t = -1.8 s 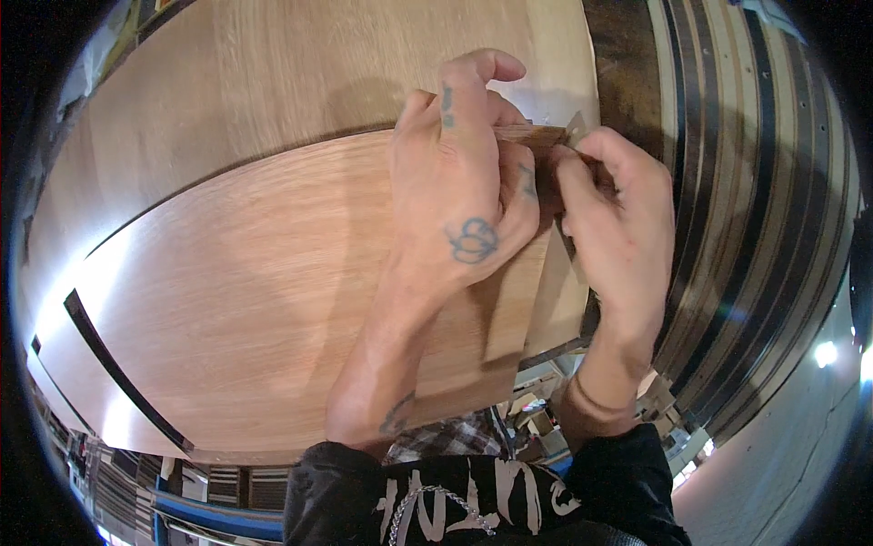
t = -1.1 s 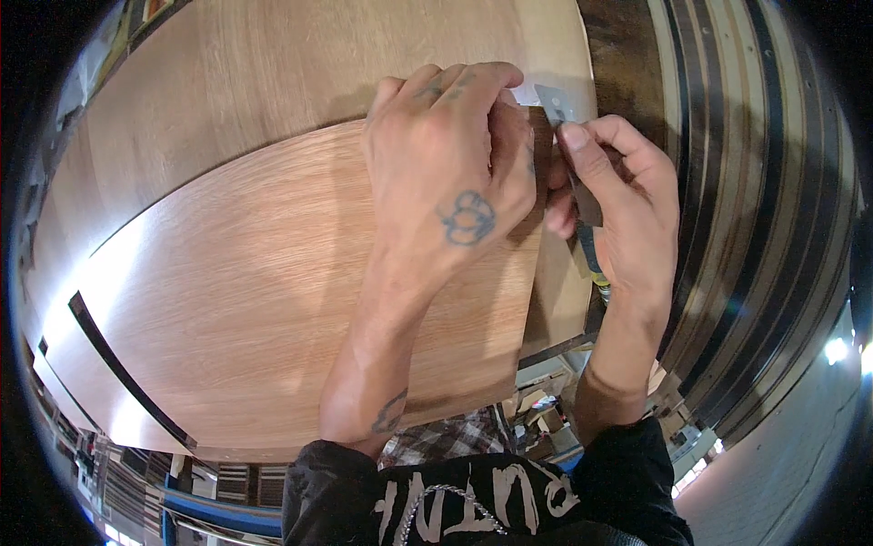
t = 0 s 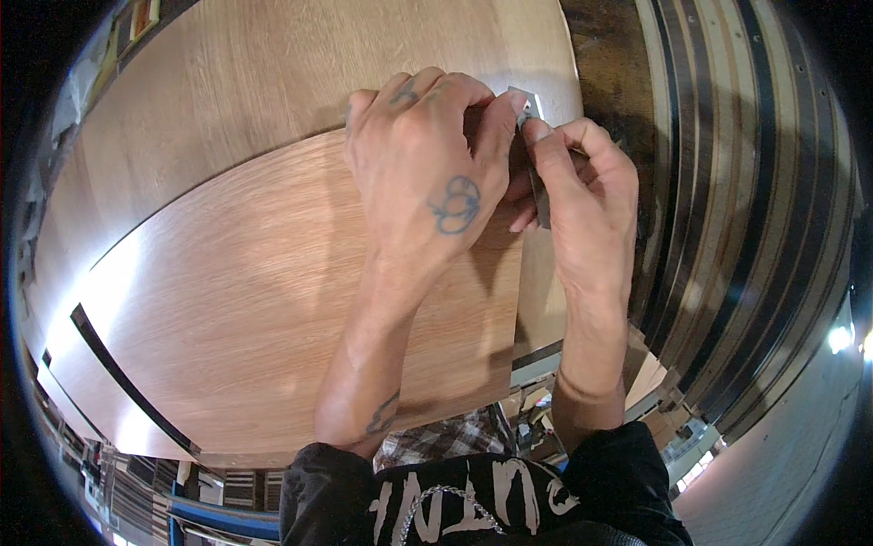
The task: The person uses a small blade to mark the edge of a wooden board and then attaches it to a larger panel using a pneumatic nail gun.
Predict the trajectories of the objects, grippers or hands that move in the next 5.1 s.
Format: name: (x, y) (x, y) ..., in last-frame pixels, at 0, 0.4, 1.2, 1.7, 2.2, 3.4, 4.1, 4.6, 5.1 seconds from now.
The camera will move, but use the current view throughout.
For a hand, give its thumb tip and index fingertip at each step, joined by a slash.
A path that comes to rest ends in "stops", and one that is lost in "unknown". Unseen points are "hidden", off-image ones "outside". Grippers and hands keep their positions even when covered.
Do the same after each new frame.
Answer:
small metal utility blade: (529, 147) (526, 153) (561, 127) (531, 126) (545, 124) (595, 115) (487, 139) stops
thin wood-grain board: (293, 293) (292, 295) (289, 297) (278, 292) (267, 286) (291, 286) (290, 279) (270, 297) (260, 309)
left hand: (507, 101)/(479, 112) (505, 105)/(476, 112) (470, 125)/(474, 105) (506, 161)/(490, 109) (518, 159)/(494, 125) (492, 135)/(488, 116) (465, 115)/(456, 125) (486, 110)/(448, 122) (480, 106)/(454, 121)
right hand: (530, 124)/(527, 159) (523, 129)/(523, 159) (581, 134)/(581, 121) (579, 111)/(559, 94) (579, 116)/(556, 102) (581, 139)/(566, 138) (476, 163)/(464, 186) (494, 142)/(471, 184) (486, 151)/(471, 187)

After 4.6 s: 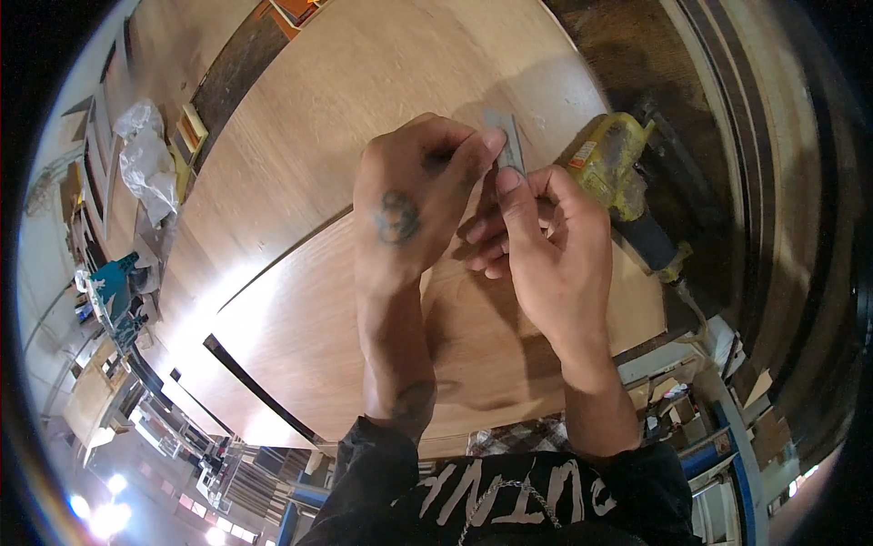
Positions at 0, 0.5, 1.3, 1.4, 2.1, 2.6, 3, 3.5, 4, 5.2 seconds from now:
small metal utility blade: (510, 156) (512, 156) (634, 127) (642, 127) (576, 177) (558, 186) (548, 199) (549, 207) (550, 208) (500, 146)
thin wood-grain board: (348, 328) (349, 333) (350, 341) (351, 340) (347, 337) (335, 350) (331, 355) (325, 352) stops
left hand: (494, 138)/(473, 155) (494, 133)/(481, 150) (485, 130)/(490, 138) (487, 130)/(492, 138) (492, 132)/(481, 146) (494, 148)/(483, 161) (491, 184)/(484, 171) (485, 185)/(487, 169) (487, 187)/(489, 172) (461, 161)/(468, 169)
right hand: (504, 171)/(500, 212) (510, 176)/(502, 214) (642, 147)/(611, 164) (648, 145)/(619, 158) (572, 180)/(563, 187) (569, 203)/(563, 196) (540, 213)/(532, 202) (548, 222)/(537, 207) (546, 222)/(542, 208) (543, 143)/(515, 114)

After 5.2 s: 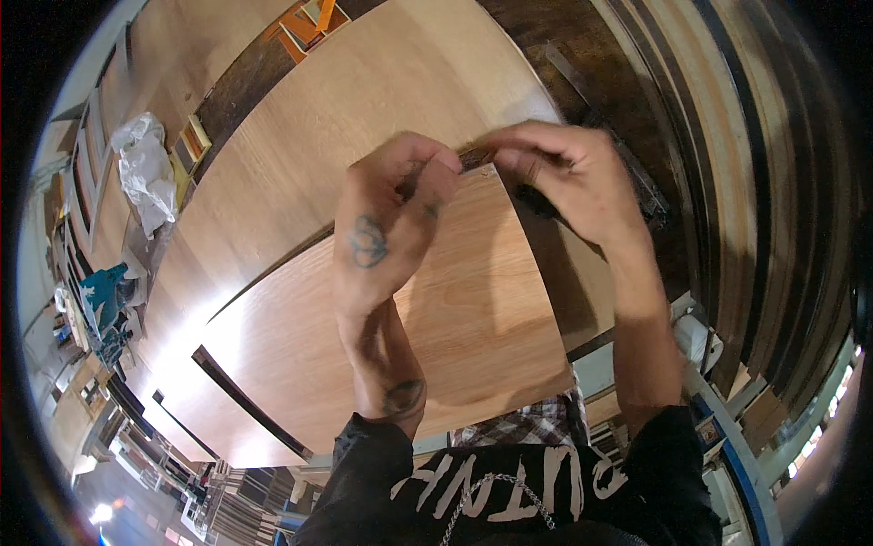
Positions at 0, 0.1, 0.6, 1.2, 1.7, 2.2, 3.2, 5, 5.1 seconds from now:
small metal utility blade: (477, 157) (471, 161) (471, 163) (475, 154) (566, 69) (522, 182) (503, 180) (502, 137) (502, 135)
thin wood-grain board: (330, 334) (328, 335) (332, 337) (328, 341) (340, 332) (336, 333) (341, 336) (396, 306) (397, 305)
left hand: (448, 167)/(454, 175) (444, 163)/(449, 165) (445, 164)/(450, 169) (441, 162)/(448, 167) (459, 169)/(464, 168) (467, 160)/(474, 160) (491, 160)/(476, 165) (443, 162)/(455, 152) (445, 161)/(457, 151)
right hand: (512, 153)/(490, 131) (490, 188)/(466, 170) (495, 183)/(478, 180) (498, 150)/(487, 141) (577, 85)/(581, 65) (520, 184)/(523, 188) (503, 182)/(513, 206) (540, 130)/(527, 133) (543, 127)/(530, 129)

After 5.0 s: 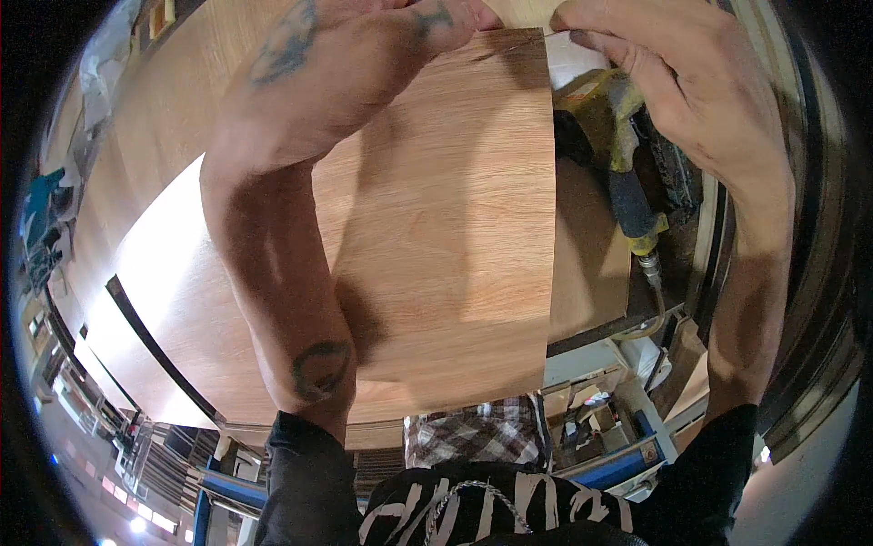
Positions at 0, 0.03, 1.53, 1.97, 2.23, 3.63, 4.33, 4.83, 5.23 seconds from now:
small metal utility blade: (559, 33) (558, 33) (564, 30) (578, 40) (562, 44) (541, 42) (539, 17) (539, 43) (503, 25)
thin wood-grain board: (341, 239) (342, 238) (355, 234) (361, 237) (346, 248) (368, 243) (335, 247) (341, 248) (318, 261)
left hand: (469, 37)/(483, 40) (471, 38)/(485, 40) (471, 50)/(465, 52) (496, 28)/(503, 36) (548, 44)/(513, 55) (533, 43)/(500, 47) (468, 9)/(475, 31) (507, 74)/(505, 49) (537, 86)/(515, 54)
right hand: (615, 40)/(595, 38) (617, 39)/(598, 37) (586, 31)/(563, 18) (601, 62)/(605, 64) (579, 47)/(585, 57) (579, 50)/(589, 73) (594, 4)/(586, 17) (582, 30)/(545, 19) (589, 7)/(554, 3)

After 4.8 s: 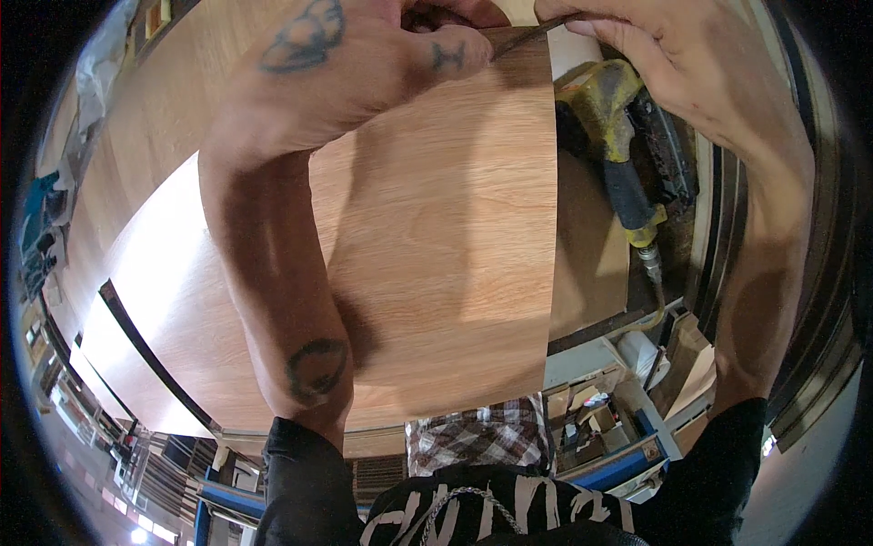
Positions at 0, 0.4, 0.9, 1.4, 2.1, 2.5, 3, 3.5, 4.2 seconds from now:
small metal utility blade: (535, 34) (499, 17) (502, 35) (533, 35) (515, 40) (555, 43) (548, 15) (557, 47) (564, 65)
thin wood-grain board: (338, 239) (315, 253) (340, 231) (357, 221) (339, 232) (353, 226) (326, 241) (339, 236) (375, 236)
left hand: (504, 64)/(501, 42) (533, 76)/(511, 48) (526, 72)/(492, 42) (531, 69)/(495, 47) (502, 37)/(502, 31) (468, 16)/(471, 49) (471, 27)/(484, 36) (490, 31)/(485, 38) outside/(498, 59)
right hand: (576, 21)/(539, 11) outside (576, 22)/(573, 31) (599, 35)/(588, 42) (587, 19)/(564, 29) (598, 37)/(579, 44) (599, 27)/(612, 28) (563, 40)/(552, 63) (559, 43)/(560, 75)

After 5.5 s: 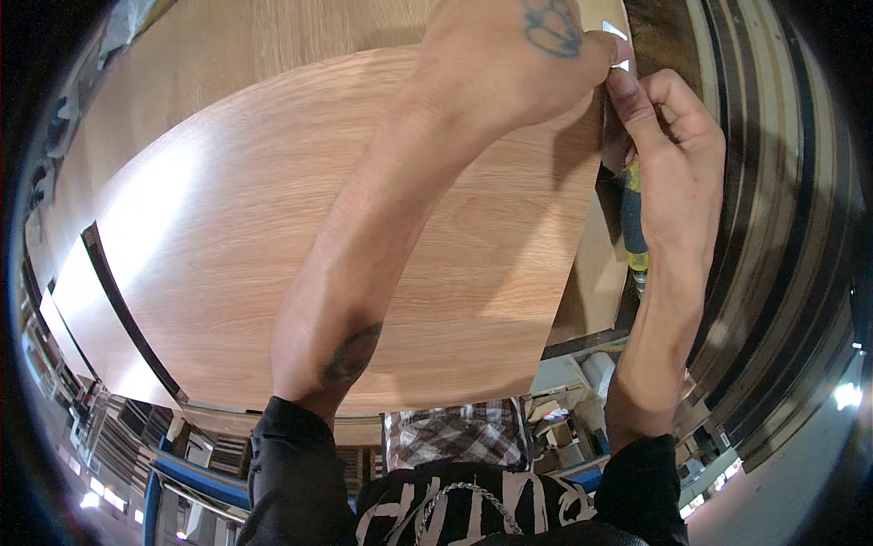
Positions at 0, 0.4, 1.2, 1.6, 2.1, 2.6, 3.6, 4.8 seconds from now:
small metal utility blade: (614, 93) (614, 84) (631, 80) (606, 68) (615, 51) (687, 60) (632, 87) (623, 87)
thin wood-grain board: (307, 218) (336, 219) (416, 222) (392, 231) (398, 220) (397, 217) (413, 195) (359, 194)
right hand: (611, 79)/(613, 114) (619, 74)/(609, 101) (642, 81)/(645, 71) (641, 77)/(653, 68) (648, 58)/(664, 65) (697, 86)/(689, 73) (657, 98)/(649, 80) (665, 96)/(646, 74)

